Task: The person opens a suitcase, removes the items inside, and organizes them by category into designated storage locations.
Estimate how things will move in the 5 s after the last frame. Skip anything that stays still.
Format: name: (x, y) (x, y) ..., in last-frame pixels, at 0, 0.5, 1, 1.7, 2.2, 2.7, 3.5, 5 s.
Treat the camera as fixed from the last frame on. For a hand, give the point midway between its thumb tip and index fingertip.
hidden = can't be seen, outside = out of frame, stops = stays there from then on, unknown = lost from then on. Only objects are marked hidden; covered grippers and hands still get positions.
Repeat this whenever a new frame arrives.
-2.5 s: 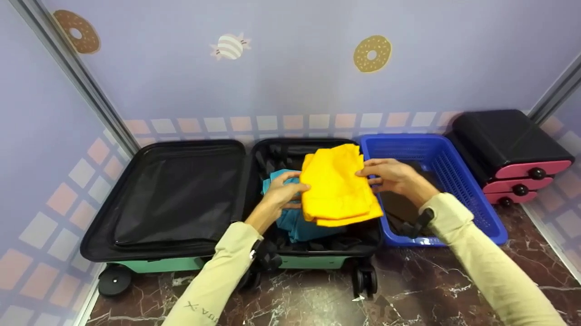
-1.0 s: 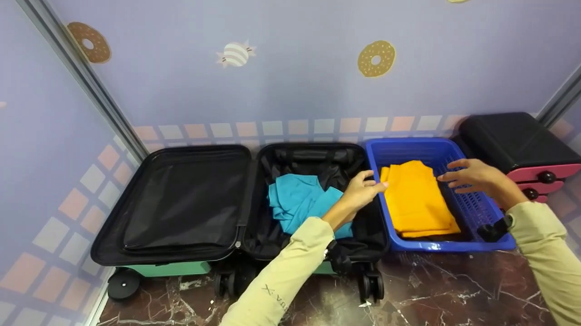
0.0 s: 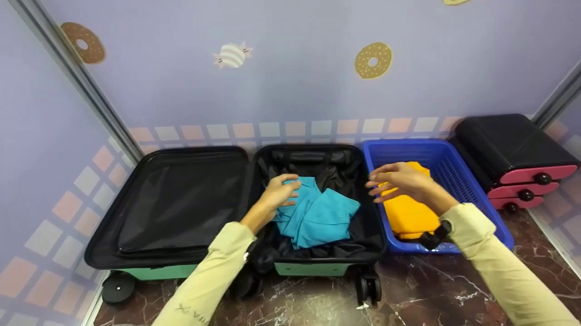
turquoise folded garment: (314, 212) (308, 212) (307, 212) (306, 209) (310, 211) (313, 208) (321, 194) (423, 184)
left hand: (298, 174) (270, 190) (279, 198) (277, 202) (277, 197) (287, 199) (296, 185) (395, 176)
right hand: (368, 173) (336, 197) (334, 200) (311, 200) (328, 187) (327, 206) (329, 189) (445, 166)

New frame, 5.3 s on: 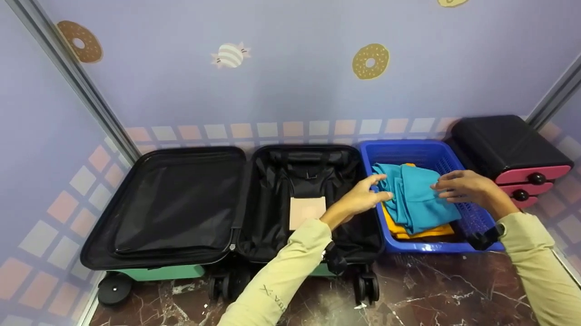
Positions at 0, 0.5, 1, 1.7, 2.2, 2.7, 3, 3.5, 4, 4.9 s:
pink drawer with black knob: (534, 175) (534, 175) (534, 175) (534, 175) (533, 175) (531, 174) (538, 182) (540, 188) stops
left hand: (387, 180) (364, 183) (307, 180) (245, 187) (239, 190) stops
right hand: (432, 179) (406, 180) (434, 168) (522, 169) (534, 174) (528, 171) (535, 179) (543, 192) (554, 187) (388, 175)

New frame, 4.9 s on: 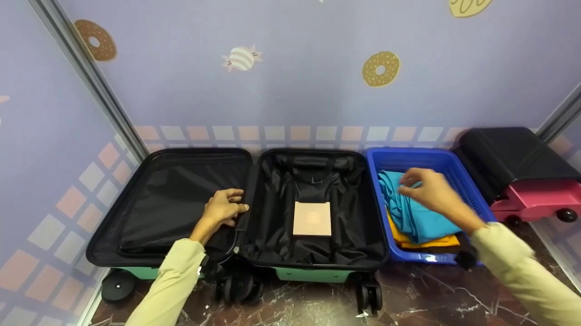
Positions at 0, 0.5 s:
right hand: (394, 183) (334, 186)

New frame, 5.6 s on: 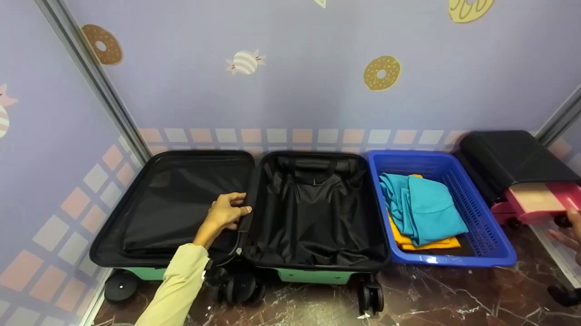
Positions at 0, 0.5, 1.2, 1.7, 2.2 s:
pink drawer with black knob: hidden hidden (534, 191) (521, 190) (521, 190)

